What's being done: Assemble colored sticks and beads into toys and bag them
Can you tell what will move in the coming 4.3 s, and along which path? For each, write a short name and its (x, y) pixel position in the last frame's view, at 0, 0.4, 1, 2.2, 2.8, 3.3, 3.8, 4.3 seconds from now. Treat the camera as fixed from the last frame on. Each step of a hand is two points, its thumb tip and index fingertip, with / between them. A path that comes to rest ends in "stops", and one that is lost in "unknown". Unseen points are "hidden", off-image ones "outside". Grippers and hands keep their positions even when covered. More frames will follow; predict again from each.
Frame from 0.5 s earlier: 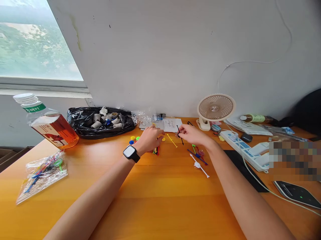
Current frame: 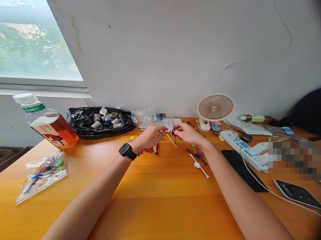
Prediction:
black plastic stick: (174, 133) (169, 130) (180, 143) stops
black round bead: (173, 133) (168, 129) (169, 142) (167, 140) stops
green plastic stick: (195, 149) (195, 149) (195, 149) (182, 132) (173, 128) (169, 127) (172, 131) (176, 139)
green round bead: (193, 146) hidden hidden (181, 129) (171, 127) (168, 126) (170, 143) (165, 149)
left hand: (165, 133)/(170, 132) (170, 133)/(171, 130) (171, 145)/(171, 144) (167, 141)/(168, 140) (172, 130)/(173, 125) (168, 131)/(168, 126) (170, 146)/(171, 144) (166, 152)/(167, 150)
right hand: (173, 133)/(172, 132) (171, 131)/(170, 129) (181, 139)/(179, 137) (180, 130)/(180, 131) (170, 128)/(170, 124) (168, 127)/(168, 124) (173, 135)/(171, 137) (194, 149)/(200, 147)

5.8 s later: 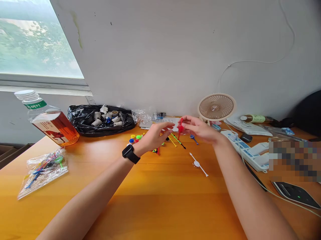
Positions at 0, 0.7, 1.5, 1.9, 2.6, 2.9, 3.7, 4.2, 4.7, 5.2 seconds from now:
red plastic stick: (180, 129) (169, 124) (175, 139) stops
red round bead: (180, 128) (168, 123) (174, 149) (167, 145) stops
blue plastic stick: (194, 139) hidden hidden (194, 137) (192, 131) (183, 129) (167, 129) (177, 134) (173, 139) (173, 139)
blue round bead: (192, 137) hidden hidden (192, 136) hidden hidden (166, 129) (167, 141) (164, 153) (162, 148)
left hand: (173, 131)/(177, 127) (172, 126)/(169, 120) (176, 154)/(176, 152) (169, 148)/(168, 148) (165, 145)/(166, 141) (170, 141)/(171, 133) (166, 131)/(170, 130) (169, 145)/(169, 142) (165, 156)/(166, 155) (163, 150)/(166, 148)
right hand: (181, 124)/(180, 123) (170, 122)/(169, 121) (175, 135)/(173, 133) (193, 135)/(195, 134) (191, 135)/(192, 134) (175, 132)/(182, 130) (166, 129)/(167, 126) (170, 135)/(169, 133) (189, 160)/(196, 154) (195, 161)/(192, 154)

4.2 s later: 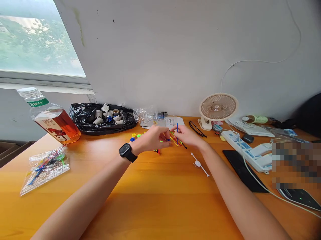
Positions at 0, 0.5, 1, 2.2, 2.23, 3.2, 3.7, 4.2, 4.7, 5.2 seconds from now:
black plastic stick: (183, 144) (183, 144) (183, 144) (183, 144) (183, 144) (179, 146) (177, 147) (172, 147) stops
blue plastic stick: (178, 133) (174, 139) (174, 139) hidden hidden hidden hidden hidden hidden hidden
blue round bead: (168, 140) (165, 152) (163, 147) stops
white plastic stick: (200, 165) (200, 164) (199, 159) (174, 132) (174, 132) (172, 142) (171, 144) stops
white round bead: (198, 163) (197, 163) (197, 159) (172, 132) (172, 132) (169, 152) (167, 147) stops
left hand: (170, 144)/(170, 142) (165, 155)/(167, 154) (164, 150)/(166, 148) (175, 134)/(174, 131) (174, 135)/(173, 132) (171, 155)/(170, 153) (170, 148)/(174, 146) (169, 148)/(169, 145) (147, 124)/(148, 123) (66, 150)/(67, 144)
right hand: (171, 135)/(170, 132) (190, 160)/(197, 154) (195, 161)/(193, 153) (172, 133)/(173, 131) (172, 133)/(172, 132) (171, 137)/(173, 135) (172, 140)/(171, 139) (171, 141)/(168, 139) (171, 141)/(169, 139) (181, 136)/(180, 135)

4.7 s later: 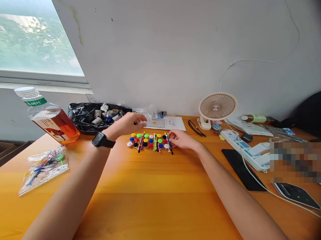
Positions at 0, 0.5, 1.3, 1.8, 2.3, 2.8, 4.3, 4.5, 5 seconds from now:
clear plastic bag: (45, 169) (45, 170) (156, 187) (188, 174) (192, 172) (196, 151) (145, 119) (144, 116) (143, 111)
white plastic stick: hidden hidden hidden hidden hidden (201, 159) (199, 155) (200, 154) (209, 142)
white round bead: hidden hidden hidden hidden hidden (193, 151) hidden hidden (206, 142)
blue plastic stick: hidden hidden (154, 193) (189, 174) (187, 170) (192, 167) stops
blue round bead: hidden hidden hidden hidden (182, 169) hidden (192, 161) stops
red plastic stick: hidden hidden (154, 169) (180, 165) (181, 161) hidden (195, 157) stops
green stick with bead: (60, 157) (61, 161) (160, 172) (183, 160) (183, 156) hidden (202, 162) stops
black stick with bead: hidden hidden (158, 184) (184, 164) (184, 163) (197, 166) (200, 167) stops
left hand: (146, 124)/(147, 122) (65, 150)/(65, 144) (158, 176)/(153, 154) (174, 155)/(168, 155) (178, 163)/(172, 166) (196, 143)/(190, 146) (143, 128)/(141, 110) (141, 116)/(140, 107) (141, 107)/(139, 99)
right hand: (170, 140)/(168, 139) (180, 136)/(179, 135) (162, 183)/(160, 161) (188, 157)/(186, 150) (195, 159)/(189, 149) (201, 135)/(193, 142) (201, 151)/(197, 154) (202, 151)/(199, 154) (207, 141)/(206, 142)

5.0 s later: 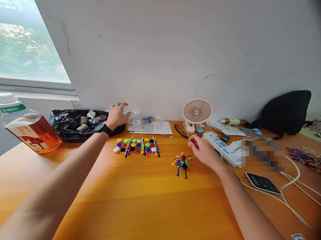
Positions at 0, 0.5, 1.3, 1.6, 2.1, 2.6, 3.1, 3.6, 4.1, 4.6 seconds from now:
white plastic stick: (190, 142) (167, 128) (168, 136) (170, 141) (173, 143) stops
white round bead: (190, 143) (167, 126) (162, 134) (162, 136) (161, 138) (160, 141) stops
yellow plastic stick: (176, 161) (176, 161) (176, 161) (176, 161) (177, 162) (171, 133) (167, 127) (168, 132) (173, 139) (172, 139)
yellow round bead: hidden hidden hidden hidden hidden (170, 133) (166, 127) (165, 131) (165, 137) (165, 142)
left hand: (130, 113)/(128, 105) (168, 126)/(168, 119) (164, 140)/(164, 138) (164, 143)/(165, 141) (161, 140)/(162, 137) (165, 132)/(164, 129) (169, 129)/(169, 126) (168, 135)/(167, 133) (169, 147)/(171, 145) (166, 144)/(168, 142)
right hand: (191, 143)/(190, 144) (164, 125)/(168, 125) (168, 138)/(168, 138) (176, 143)/(174, 142) (180, 159)/(180, 156) (172, 133)/(175, 132) (167, 126)/(167, 123) (165, 131)/(166, 131) (173, 144)/(171, 140) (174, 142)/(173, 140)

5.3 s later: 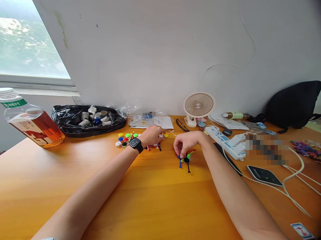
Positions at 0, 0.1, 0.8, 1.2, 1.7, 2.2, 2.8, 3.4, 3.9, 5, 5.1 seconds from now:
blue plastic stick: (181, 161) (179, 160) (171, 121) (167, 120) (168, 125) (174, 138) (173, 137) (173, 137) (173, 137) hidden hidden
blue round bead: (175, 141) (175, 138) (170, 121) (166, 120) (166, 125) (169, 145) (163, 140) (162, 139) (162, 139) hidden hidden
red plastic stick: (181, 151) (181, 151) (181, 151) (181, 151) (181, 151) (181, 151) (182, 148) (179, 130) (169, 126) (173, 134) (173, 135)
red round bead: hidden hidden (184, 152) (184, 152) (184, 152) hidden hidden (178, 129) (167, 124) (167, 141) (167, 141)
left hand: (162, 138)/(165, 135) (163, 137)/(165, 135) (171, 124)/(168, 123) (169, 122)/(167, 120) (169, 128)/(168, 124) (169, 148)/(171, 146) (165, 143)/(165, 136) (162, 141)/(164, 139) (170, 128)/(171, 125) (169, 143)/(171, 143) (168, 142)/(171, 142)
right hand: (182, 161)/(180, 157) (179, 158)/(179, 155) (167, 120)/(170, 120) (166, 123)/(166, 120) (166, 125)/(165, 122) (173, 137)/(170, 135) (183, 151)/(184, 149) (175, 127)/(177, 128) (167, 124)/(166, 122) (173, 138)/(172, 134) (174, 138)/(172, 135)

